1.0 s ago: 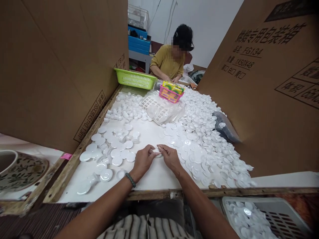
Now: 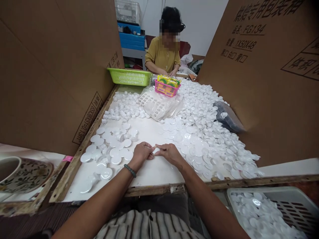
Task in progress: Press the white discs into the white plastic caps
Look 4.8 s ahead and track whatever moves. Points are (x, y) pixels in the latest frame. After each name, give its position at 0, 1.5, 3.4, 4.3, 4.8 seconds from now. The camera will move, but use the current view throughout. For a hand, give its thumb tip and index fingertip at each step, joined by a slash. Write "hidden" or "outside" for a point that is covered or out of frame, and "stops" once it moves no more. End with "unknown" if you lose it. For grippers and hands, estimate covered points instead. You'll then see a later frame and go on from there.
left hand: (155, 147)/(151, 147) (156, 149)/(150, 148) (142, 120)/(138, 114) (160, 134)/(160, 130) (159, 145)/(157, 138)
right hand: (155, 152)/(154, 149) (154, 155)/(158, 154) (155, 147)/(160, 152) (166, 140)/(165, 141) (168, 139)/(167, 138)

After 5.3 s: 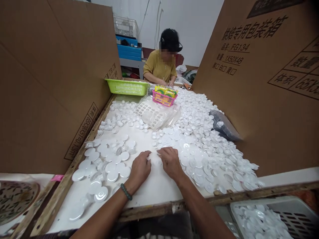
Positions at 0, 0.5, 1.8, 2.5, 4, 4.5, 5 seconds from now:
white plastic cap: (154, 157) (152, 160) (153, 161) (153, 161) (136, 162) (107, 153) hidden
left hand: (149, 160)/(151, 154) (153, 163)/(154, 159) (153, 157)/(150, 158) (154, 158)/(149, 159) (137, 158)/(134, 158) (113, 153)/(108, 149) (153, 156)/(152, 147)
right hand: (162, 156)/(157, 153) (161, 153)/(159, 154) (153, 165)/(152, 156) (152, 165)/(152, 157) (162, 147)/(159, 149) (157, 144)/(152, 142) (156, 149)/(156, 152)

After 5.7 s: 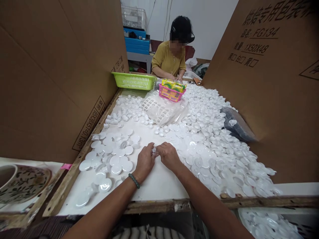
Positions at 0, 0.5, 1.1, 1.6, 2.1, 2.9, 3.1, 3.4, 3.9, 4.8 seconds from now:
small white disc: hidden hidden hidden hidden hidden hidden hidden hidden (175, 134) (154, 145)
left hand: (155, 153)/(155, 145) (154, 148)/(152, 148) (155, 147)/(150, 150) (159, 151)/(152, 151) (153, 150)/(150, 149) (123, 127)/(115, 117) unknown
right hand: (160, 151)/(157, 154) (157, 150)/(155, 147) (155, 153)/(155, 150) (155, 157)/(155, 153) (155, 150)/(156, 143) (166, 140)/(167, 146) (168, 139)/(168, 145) (175, 135)/(172, 138) (176, 134)/(174, 137) (156, 146)/(154, 148)

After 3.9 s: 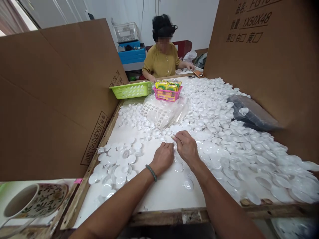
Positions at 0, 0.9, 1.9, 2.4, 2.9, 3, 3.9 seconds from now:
small white disc: (173, 137) (155, 151) (154, 156) (153, 155) (154, 155) hidden hidden
left hand: (173, 153)/(175, 152) (155, 160)/(153, 152) (154, 160)/(153, 151) (154, 159)/(153, 151) (154, 161)/(153, 152) (155, 160)/(155, 155) (157, 155)/(152, 156)
right hand: (175, 137)/(173, 140) (157, 152)/(155, 154) (159, 157)/(157, 162) (158, 155)/(158, 160) (158, 155)/(156, 159) (157, 152)/(156, 153) (156, 163)/(157, 157)

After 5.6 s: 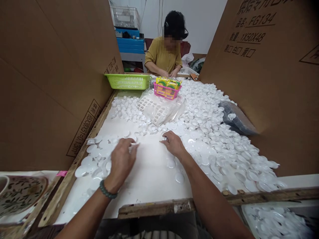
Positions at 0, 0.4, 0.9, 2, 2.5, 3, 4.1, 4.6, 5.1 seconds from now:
white plastic cap: hidden hidden (156, 149) (155, 152) (155, 152) (155, 152) (156, 156) (141, 153) (137, 135)
left hand: (137, 145)/(136, 145) (170, 149)/(166, 146) (158, 154)/(153, 151) (155, 153)/(153, 150) (155, 149)/(149, 150) (157, 152)/(150, 149) (158, 152)/(150, 149) (144, 151)/(140, 150) (140, 134)/(138, 132)
right hand: (163, 140)/(162, 137) (168, 137)/(166, 132) (163, 142)/(165, 145) (157, 146)/(155, 148) (155, 153)/(154, 151) (154, 157)/(155, 149) (152, 163)/(155, 156) (162, 142)/(161, 140) (170, 141)/(167, 144)

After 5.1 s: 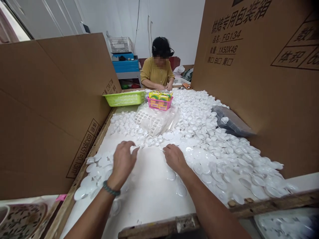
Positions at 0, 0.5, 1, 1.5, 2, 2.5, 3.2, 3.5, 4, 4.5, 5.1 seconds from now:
white plastic cap: hidden hidden (151, 164) (152, 158) (154, 164) (152, 165) (153, 166) (153, 168) (153, 168) (153, 169) (140, 173)
small white disc: hidden hidden hidden hidden (156, 158) (153, 163) hidden hidden hidden hidden hidden
left hand: (136, 148)/(134, 146) (151, 151)/(149, 148) (150, 154)/(147, 157) (155, 161)/(151, 156) (155, 168)/(152, 159) (154, 168)/(151, 159) (152, 166)/(150, 165) (152, 165)/(147, 166) (152, 164)/(147, 167) (154, 166)/(147, 168) (143, 171)/(139, 171)
right hand: (167, 151)/(165, 155) (160, 155)/(159, 158) (152, 168)/(152, 169) (157, 161)/(155, 157) (157, 158)/(158, 163) (157, 163)/(155, 167) (154, 160)/(152, 162) (153, 169)/(151, 166) (152, 171)/(152, 166) (152, 173)/(152, 168) (163, 150)/(162, 153)

